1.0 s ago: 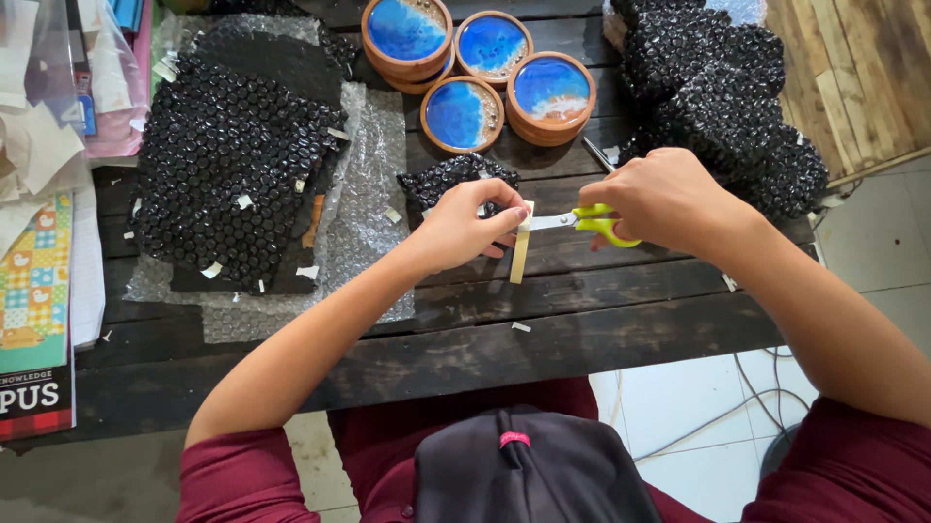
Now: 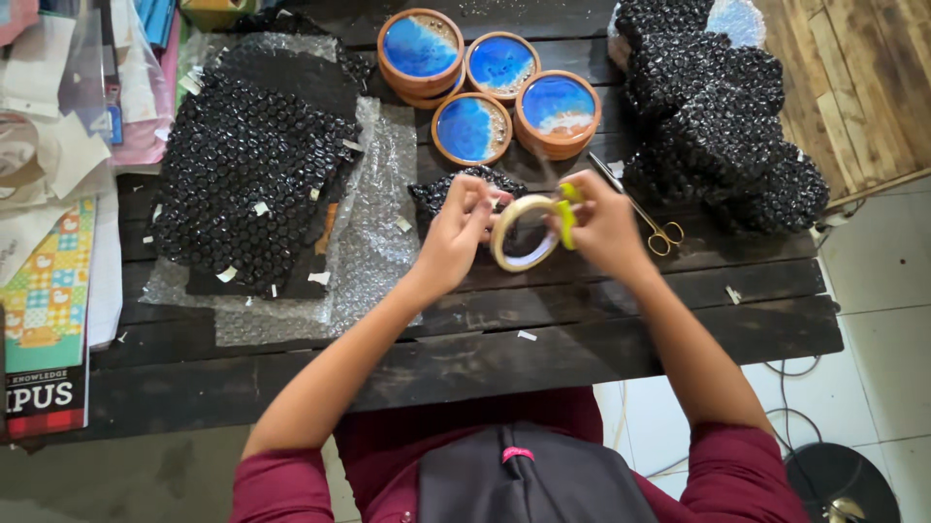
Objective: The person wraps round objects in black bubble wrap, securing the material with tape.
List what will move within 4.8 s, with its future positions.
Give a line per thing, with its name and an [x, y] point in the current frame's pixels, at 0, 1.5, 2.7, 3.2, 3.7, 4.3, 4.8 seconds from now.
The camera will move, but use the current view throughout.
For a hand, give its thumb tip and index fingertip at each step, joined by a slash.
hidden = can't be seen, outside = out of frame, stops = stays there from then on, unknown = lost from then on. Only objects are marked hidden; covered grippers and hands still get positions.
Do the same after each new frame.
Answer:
yellow-green handled scissors: [564, 206] [588, 199] stops
roll of masking tape: [525, 232] hidden hidden [566, 211] stops
round object wrapped in black bubble wrap: [458, 199] [458, 199] [458, 199] [468, 216] [460, 217] stops
small piece of tape: [493, 205] [468, 230] [506, 221] [499, 200] [465, 201] [458, 208] [458, 208]
left hand: [489, 204]/[490, 202] [458, 240]/[462, 238] [398, 204]/[416, 187] [447, 251]/[447, 244] [463, 258]/[455, 248] [463, 247]/[454, 242] [463, 249]/[449, 223]
right hand: [544, 225]/[557, 188] [467, 230]/[469, 222] [510, 219]/[512, 219] [500, 195]/[501, 197] [474, 189]/[475, 190] [484, 216]/[480, 217] [479, 218]/[476, 220]

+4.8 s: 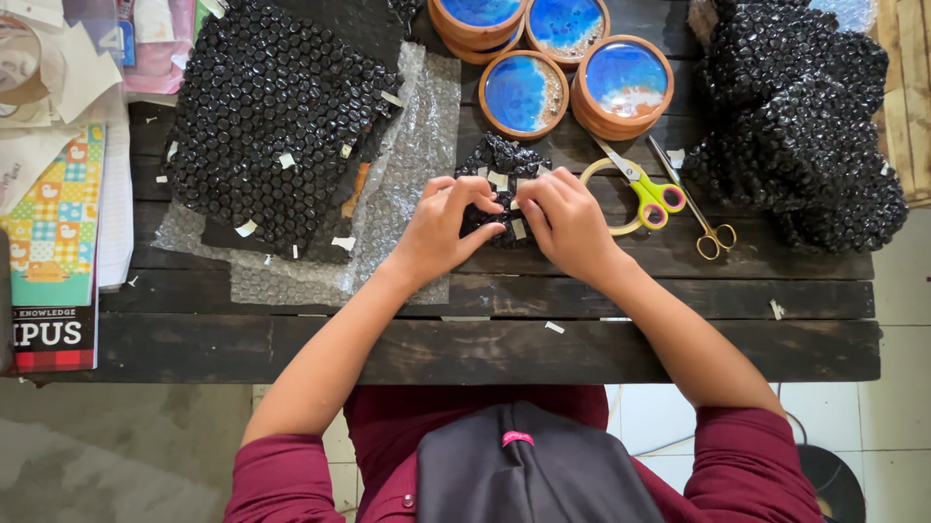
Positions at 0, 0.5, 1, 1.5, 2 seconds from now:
left hand: [500, 229]/[489, 200] [498, 234]/[486, 198] [498, 237]/[488, 198] [488, 238]/[483, 207] [489, 229]/[477, 220]
right hand: [525, 199]/[521, 200] [503, 217]/[510, 215] [500, 218]/[509, 216] [496, 217]/[508, 218] [495, 206]/[504, 212]

